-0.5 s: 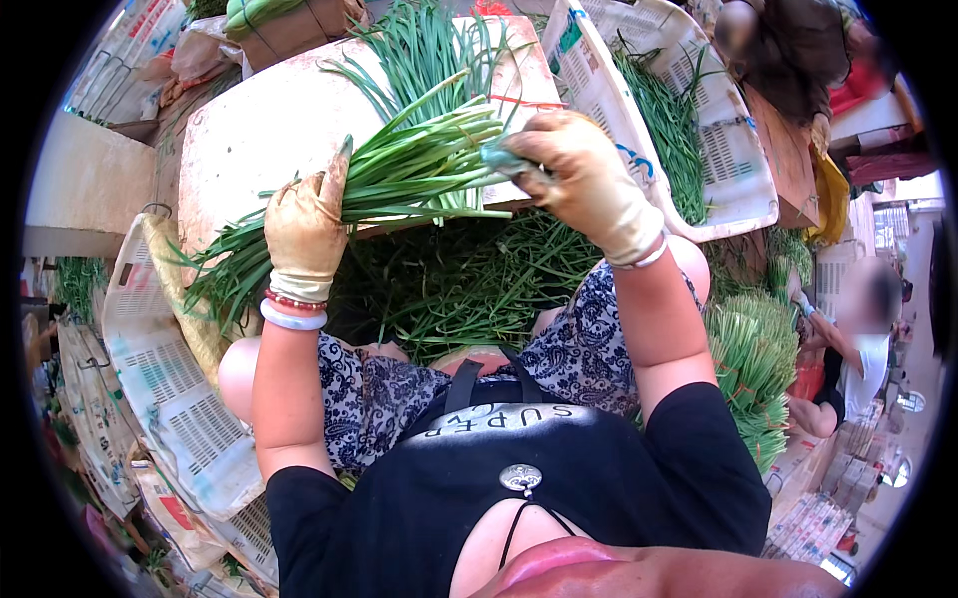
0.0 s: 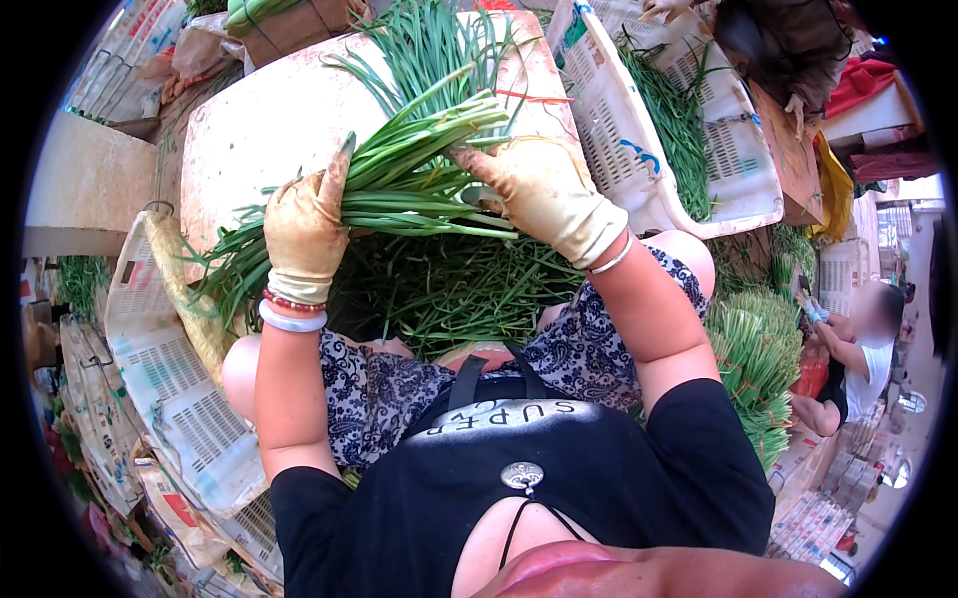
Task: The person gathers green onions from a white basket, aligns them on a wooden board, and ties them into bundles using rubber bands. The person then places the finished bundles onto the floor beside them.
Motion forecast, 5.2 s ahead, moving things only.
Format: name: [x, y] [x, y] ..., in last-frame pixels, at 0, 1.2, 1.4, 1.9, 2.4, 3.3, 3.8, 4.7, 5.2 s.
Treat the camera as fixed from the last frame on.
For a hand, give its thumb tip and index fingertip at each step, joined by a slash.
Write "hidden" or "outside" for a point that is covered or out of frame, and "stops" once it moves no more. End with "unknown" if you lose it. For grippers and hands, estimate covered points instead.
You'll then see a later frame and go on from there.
bunch of long green onions: [362, 188] [345, 195] [330, 181] [337, 177] [334, 179] [333, 165] [353, 183] [347, 190] [322, 179]
left hand: [339, 210]/[344, 147] [333, 210]/[328, 152] [308, 193]/[303, 142] [302, 191]/[317, 135] [318, 186]/[314, 134] [310, 174]/[308, 122] [327, 198]/[333, 149] [336, 215]/[331, 158] [311, 189]/[295, 147]
right hand: [491, 183]/[474, 163] [482, 209]/[466, 192] [525, 191]/[520, 185] [503, 167]/[480, 142] [486, 194]/[477, 174] [469, 160]/[471, 126] [482, 140]/[484, 108] [566, 92]/[548, 87] [669, 107]/[628, 76]

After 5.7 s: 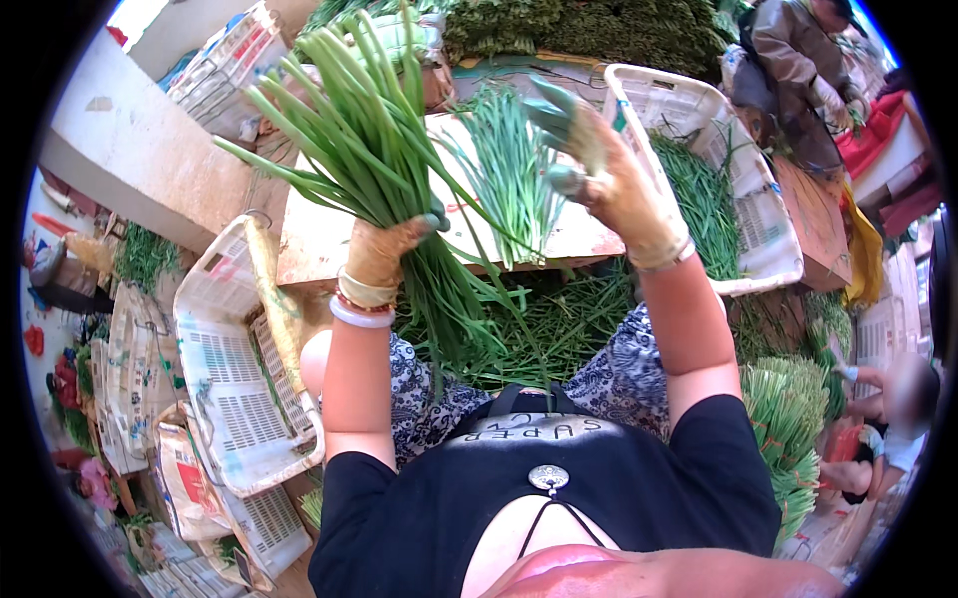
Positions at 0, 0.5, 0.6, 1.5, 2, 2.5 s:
bunch of long green onions: [395, 202] [436, 224] [425, 226] [401, 263] [400, 213] [568, 86]
left hand: [434, 216]/[430, 200] [473, 246]/[455, 220] [465, 253]/[438, 211] [348, 256]/[404, 199] [435, 225]/[439, 211] [492, 115]/[485, 97]
right hand: [587, 179]/[555, 85] [375, 184]/[384, 120] [348, 154]/[357, 124] [470, 380]/[456, 377] [494, 308]/[493, 224] [558, 129]/[561, 113]

